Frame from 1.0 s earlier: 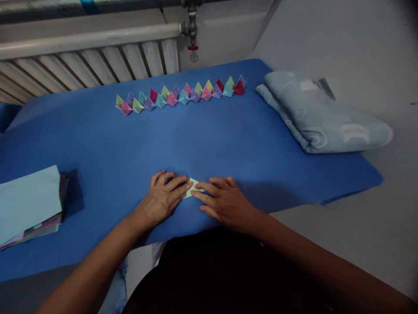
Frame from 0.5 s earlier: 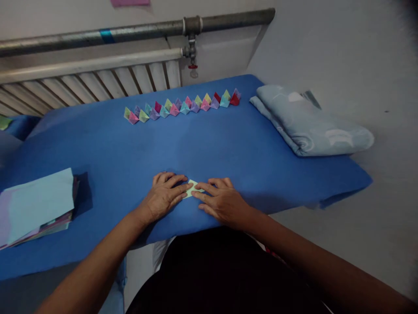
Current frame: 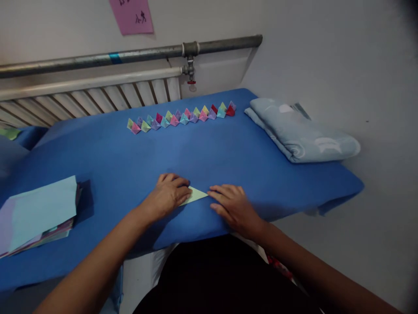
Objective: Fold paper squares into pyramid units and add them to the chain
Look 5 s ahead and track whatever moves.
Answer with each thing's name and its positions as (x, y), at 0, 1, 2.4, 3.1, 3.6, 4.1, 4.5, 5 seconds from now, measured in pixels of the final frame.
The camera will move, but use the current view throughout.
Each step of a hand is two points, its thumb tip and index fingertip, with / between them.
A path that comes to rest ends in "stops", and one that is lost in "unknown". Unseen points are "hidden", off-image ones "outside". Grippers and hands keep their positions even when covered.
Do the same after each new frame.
light green folded paper: (194, 195) (195, 198) (194, 207) (198, 196) (194, 183) (195, 179) (196, 179) (195, 182)
left hand: (187, 194)/(190, 193) (192, 196)/(187, 193) (189, 202)/(189, 198) (189, 190)/(181, 190) (196, 196)/(197, 195) (194, 188)/(194, 182) (192, 185)/(193, 183) (191, 185)/(193, 179)
right hand: (210, 204)/(205, 194) (218, 198)/(210, 195) (198, 201)/(194, 204) (200, 190)/(204, 195) (196, 184)/(198, 189) (197, 181)/(195, 187) (196, 180)/(192, 177) (197, 181)/(191, 177)

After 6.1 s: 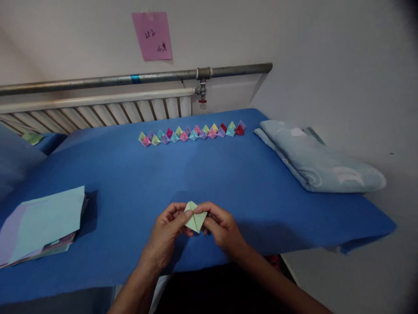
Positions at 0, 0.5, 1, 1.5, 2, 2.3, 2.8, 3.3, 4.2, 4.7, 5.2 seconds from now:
light green folded paper: (195, 217) (193, 217) (192, 219) (191, 210) (187, 211) (187, 215) (187, 221) (188, 223) stops
left hand: (192, 209)/(190, 208) (193, 210)/(190, 216) (194, 205)/(193, 211) (189, 197)/(187, 207) (185, 198)/(183, 209) (190, 200)/(185, 209) (179, 206)/(182, 208) (184, 234)/(190, 226) (184, 233)/(188, 225) (183, 231)/(186, 226) (182, 229)/(187, 224)
right hand: (201, 219)/(194, 214) (194, 207)/(195, 218) (192, 211)/(199, 219) (191, 220)/(193, 224) (195, 215)/(199, 227) (201, 219)/(189, 219) (194, 226)/(188, 227) (197, 233)/(187, 231) (199, 229)/(190, 224) (198, 228)/(191, 225) (200, 225)/(193, 225)

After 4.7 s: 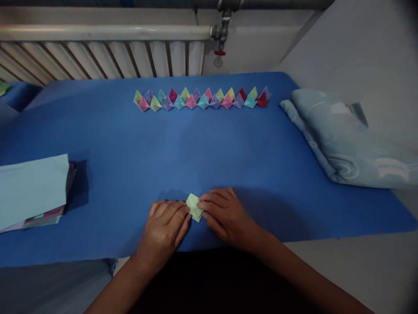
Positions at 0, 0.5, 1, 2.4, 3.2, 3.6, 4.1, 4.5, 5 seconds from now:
light green folded paper: (195, 208) (195, 207) (196, 207) (195, 207) (195, 207) (198, 209) (196, 202) (205, 192) (202, 201)
left hand: (188, 214)/(191, 209) (186, 212)/(192, 207) (187, 209)/(196, 202) (187, 199)/(191, 198) (183, 205)/(192, 200) (193, 199)/(192, 203) (194, 202)/(192, 199) (202, 194)/(192, 196) (199, 203)/(198, 202)
right hand: (205, 212)/(196, 209) (206, 208)/(198, 208) (206, 207)/(199, 206) (202, 198)/(202, 202) (203, 199)/(204, 200) (207, 199)/(206, 200) (216, 195)/(215, 194) (205, 200)/(203, 200) (209, 202)/(216, 213)

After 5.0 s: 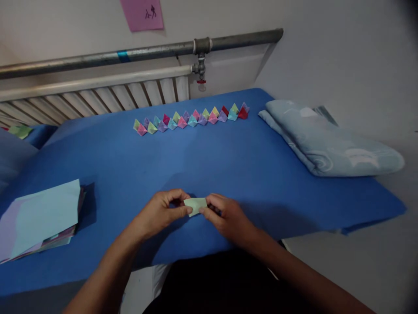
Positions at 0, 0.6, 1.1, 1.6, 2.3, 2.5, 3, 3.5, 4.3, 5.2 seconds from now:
left hand: (192, 208)/(191, 208) (190, 214)/(195, 208) (191, 217)/(200, 214) (194, 217)/(199, 208) (191, 211)/(193, 207) (190, 208)/(192, 208) (190, 205)/(192, 207) (190, 207)/(193, 204) (178, 225)/(193, 211) (193, 204)/(195, 203)
right hand: (202, 206)/(208, 216) (205, 209)/(200, 209) (207, 212)/(194, 210) (207, 210)/(201, 210) (204, 203)/(203, 208) (204, 203)/(204, 208) (203, 203)/(205, 207) (203, 202)/(205, 207) (205, 204)/(208, 207) (208, 204)/(211, 204)

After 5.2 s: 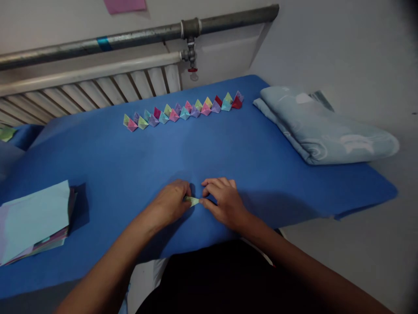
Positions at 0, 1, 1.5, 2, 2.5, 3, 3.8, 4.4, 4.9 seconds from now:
light green folded paper: (192, 201) (189, 208) (191, 214) (192, 215) (199, 201) (193, 199) (189, 198) (191, 202) (194, 205)
left hand: (186, 199)/(189, 198) (187, 206)/(182, 206) (188, 210)/(183, 210) (190, 212)/(184, 212) (191, 203)/(186, 200) (194, 204)/(192, 198) (186, 198)/(185, 196) (197, 205)/(188, 197) (197, 207)/(193, 220)
right hand: (202, 198)/(204, 198) (197, 206)/(193, 204) (194, 213)/(193, 213) (195, 212)/(193, 212) (201, 200)/(200, 203) (196, 199)/(192, 204) (199, 197)/(191, 200) (191, 195)/(193, 201) (195, 194)/(198, 203)

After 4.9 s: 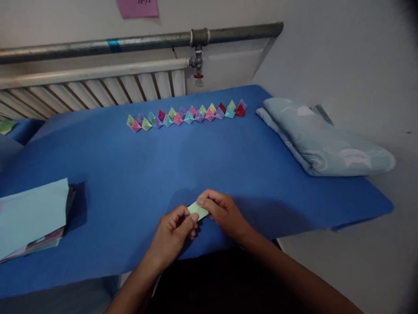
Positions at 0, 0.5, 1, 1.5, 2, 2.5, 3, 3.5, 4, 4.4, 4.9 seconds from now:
light green folded paper: (197, 210) (196, 213) (189, 213) stops
left hand: (200, 213)/(195, 226) (193, 208)/(191, 218) (184, 208)/(186, 216) (180, 214)/(186, 211) (183, 219)/(189, 214) (182, 215)/(187, 214) (180, 216)/(187, 214) (182, 212)/(184, 212) (182, 206)/(181, 214) (183, 205)/(181, 213) (183, 205)/(177, 210)
right hand: (199, 199)/(201, 209) (194, 202)/(197, 210) (195, 214)/(186, 214) (193, 222)/(187, 214) (195, 218)/(190, 217) (193, 216)/(191, 216) (194, 215)/(188, 215) (193, 211)/(192, 214) (195, 208)/(194, 213) (196, 208)/(195, 212) (189, 208)/(192, 206)

